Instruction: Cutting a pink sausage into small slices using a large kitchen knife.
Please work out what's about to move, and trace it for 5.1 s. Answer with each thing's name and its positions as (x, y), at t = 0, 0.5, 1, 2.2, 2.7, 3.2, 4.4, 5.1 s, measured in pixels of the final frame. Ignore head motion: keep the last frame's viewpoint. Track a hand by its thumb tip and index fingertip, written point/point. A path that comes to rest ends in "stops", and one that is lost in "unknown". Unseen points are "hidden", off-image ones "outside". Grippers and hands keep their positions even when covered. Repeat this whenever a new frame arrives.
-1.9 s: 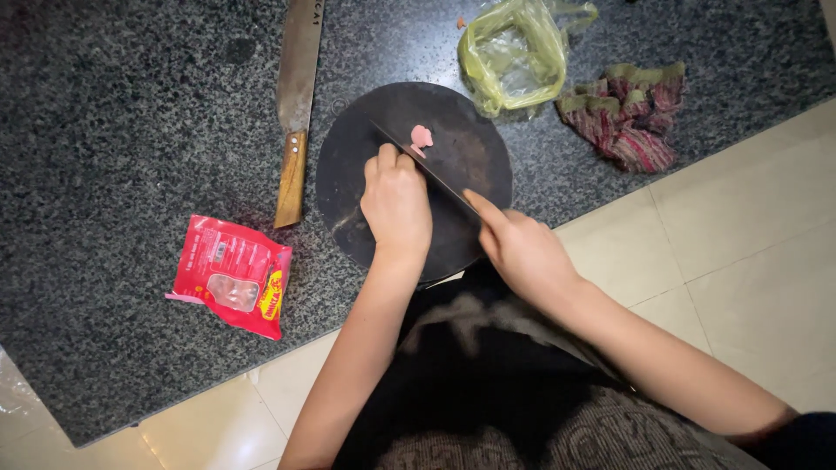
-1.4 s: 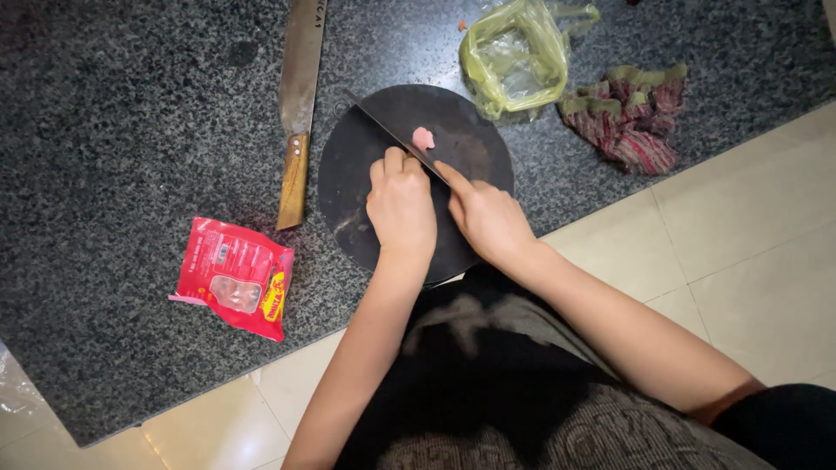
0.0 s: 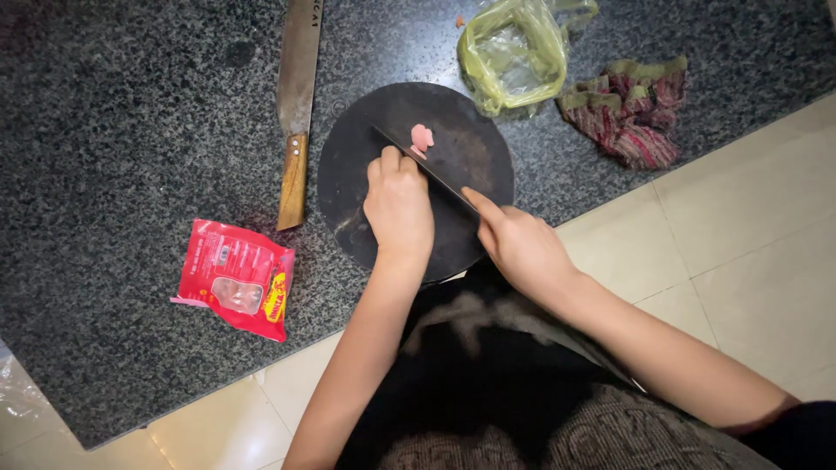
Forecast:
large kitchen knife with dark blade: (449, 188) (424, 166) (436, 179) (413, 154) (444, 185) (414, 155) (447, 189) (413, 160)
right hand: (483, 225)/(469, 188) (460, 207)/(446, 170) (468, 213)/(453, 179) (448, 193)/(435, 158) (483, 224)/(466, 187) (450, 197)/(435, 160) (483, 227)/(467, 190) (446, 196)/(432, 161)

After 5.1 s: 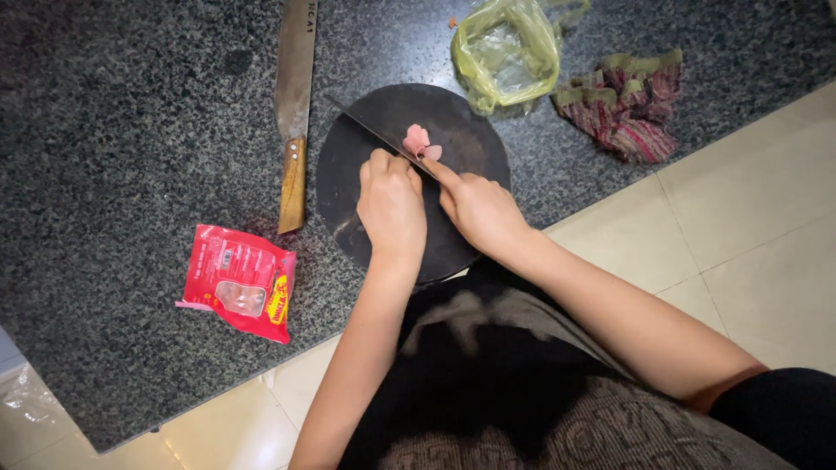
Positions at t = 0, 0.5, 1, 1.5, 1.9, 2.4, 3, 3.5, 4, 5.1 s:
large kitchen knife with dark blade: (409, 158) (434, 172) (441, 185) (408, 159) (447, 192) (414, 164) (446, 190) (416, 167) (435, 180) (432, 181)
right hand: (443, 193)/(428, 158) (469, 208)/(454, 174) (478, 221)/(461, 187) (443, 194)/(427, 161) (484, 226)/(467, 190) (447, 198)/(430, 165) (485, 225)/(467, 189) (452, 202)/(436, 168) (473, 216)/(455, 182) (469, 216)/(453, 181)

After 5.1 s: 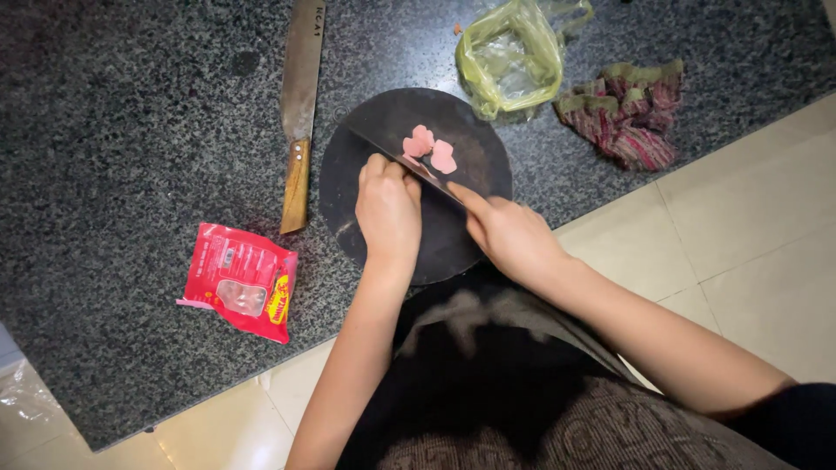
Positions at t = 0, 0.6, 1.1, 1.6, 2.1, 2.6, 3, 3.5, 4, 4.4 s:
large kitchen knife with dark blade: (434, 183) (421, 173) (429, 173) (445, 195) (421, 176) (420, 174) (437, 194) (414, 179) (405, 169) (423, 186)
right hand: (471, 219)/(455, 183) (457, 207)/(442, 172) (464, 205)/(448, 177) (483, 228)/(467, 194) (456, 211)/(440, 176) (457, 211)/(441, 175) (475, 227)/(458, 192) (447, 210)/(431, 180) (437, 200)/(421, 170) (461, 219)/(443, 188)

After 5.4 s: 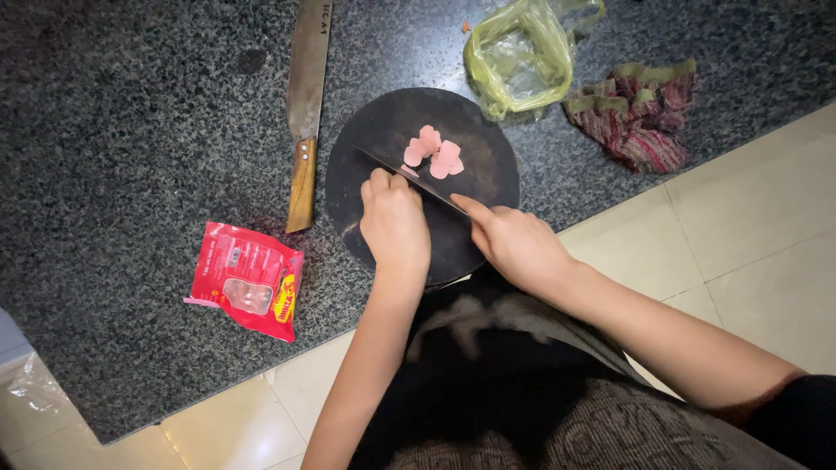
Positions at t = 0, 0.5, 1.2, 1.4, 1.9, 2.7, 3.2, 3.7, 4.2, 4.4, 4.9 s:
large kitchen knife with dark blade: (438, 196) (413, 179) (447, 205) (424, 189) (436, 196) (411, 178) (446, 205) (418, 186) (409, 183) (425, 184) (454, 190)
left hand: (409, 190)/(406, 187) (410, 187)/(407, 184) (410, 191)/(406, 188) (407, 190)/(405, 188) (411, 191)/(407, 187) (409, 189)/(407, 189) (411, 193)/(407, 188) (410, 189)/(405, 190) (410, 192)/(406, 190) (411, 192)/(408, 187) (441, 179)/(423, 168)
right hand: (475, 228)/(458, 194) (447, 210)/(431, 179) (486, 239)/(468, 204) (459, 222)/(443, 190) (474, 231)/(456, 197) (443, 209)/(424, 175) (486, 237)/(467, 203) (451, 217)/(433, 185) (442, 211)/(426, 181) (463, 216)/(444, 188) (481, 224)/(468, 183)

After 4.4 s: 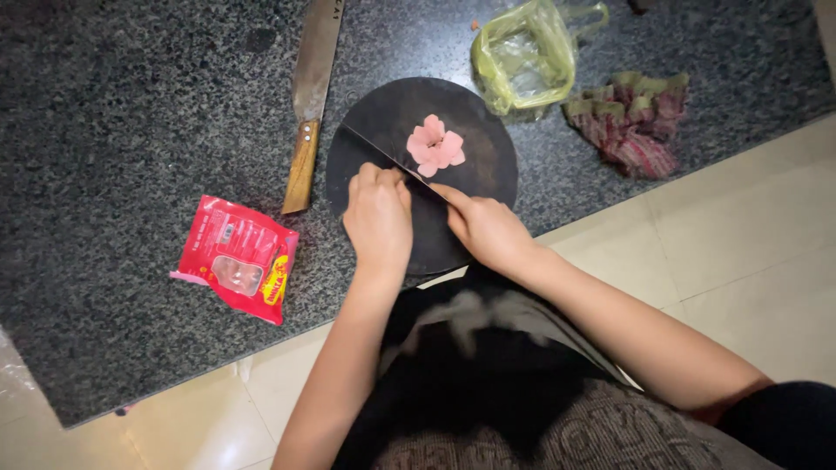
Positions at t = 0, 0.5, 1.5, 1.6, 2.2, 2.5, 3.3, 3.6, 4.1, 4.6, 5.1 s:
large kitchen knife with dark blade: (415, 178) (445, 184) (526, 199) (524, 198) (532, 188) (574, 152) (577, 119) (510, 139) (435, 176) (412, 187) (427, 204)
pink sausage: hidden hidden hidden (378, 206) (378, 206) (378, 206) (389, 203) (393, 203) (394, 178) hidden hidden
pile of pink sausage slices: (435, 145) (435, 145) (434, 169) (436, 164) (485, 101) (525, 44) (486, 98) stops
left hand: (401, 184)/(399, 179) (434, 172)/(417, 160) (438, 184)/(422, 128) (437, 187)/(427, 126) (488, 124)/(476, 69) (524, 62)/(520, 16) (488, 80)/(494, 52) (412, 199)/(390, 172) (399, 189)/(393, 164) (389, 178)/(391, 171) (390, 175)/(389, 175)
right hand: (450, 211)/(434, 183) (469, 220)/(460, 178) (541, 216)/(544, 229) (537, 217)/(537, 228) (538, 209)/(535, 205) (579, 180)/(578, 165) (571, 165)/(572, 149) (523, 194)/(527, 156) (465, 216)/(455, 181) (443, 230)/(434, 191) (457, 247)/(449, 208)

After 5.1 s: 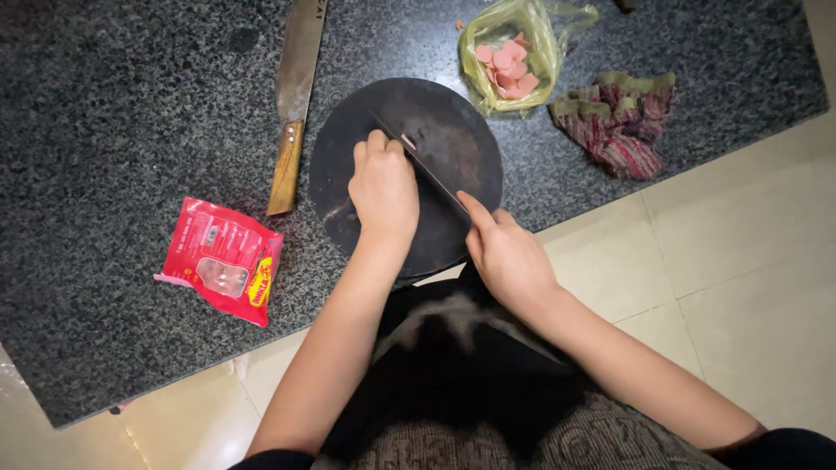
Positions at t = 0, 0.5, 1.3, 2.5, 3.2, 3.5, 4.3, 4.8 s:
large kitchen knife with dark blade: (441, 188) (429, 170) (423, 167) (441, 185) (413, 142) (454, 138) (476, 148) (431, 176)
left hand: (402, 158)/(400, 158) (403, 160)/(401, 156) (403, 159)/(403, 157) (404, 159)/(402, 156) (408, 153)/(408, 149) (412, 156)/(409, 145) (408, 133)/(394, 114) (395, 149)/(397, 139)
right hand: (473, 233)/(465, 192) (458, 212)/(450, 173) (453, 211)/(444, 171) (473, 227)/(463, 188) (437, 178)/(427, 145) (476, 184)/(468, 149) (493, 193)/(488, 160) (456, 219)/(450, 183)

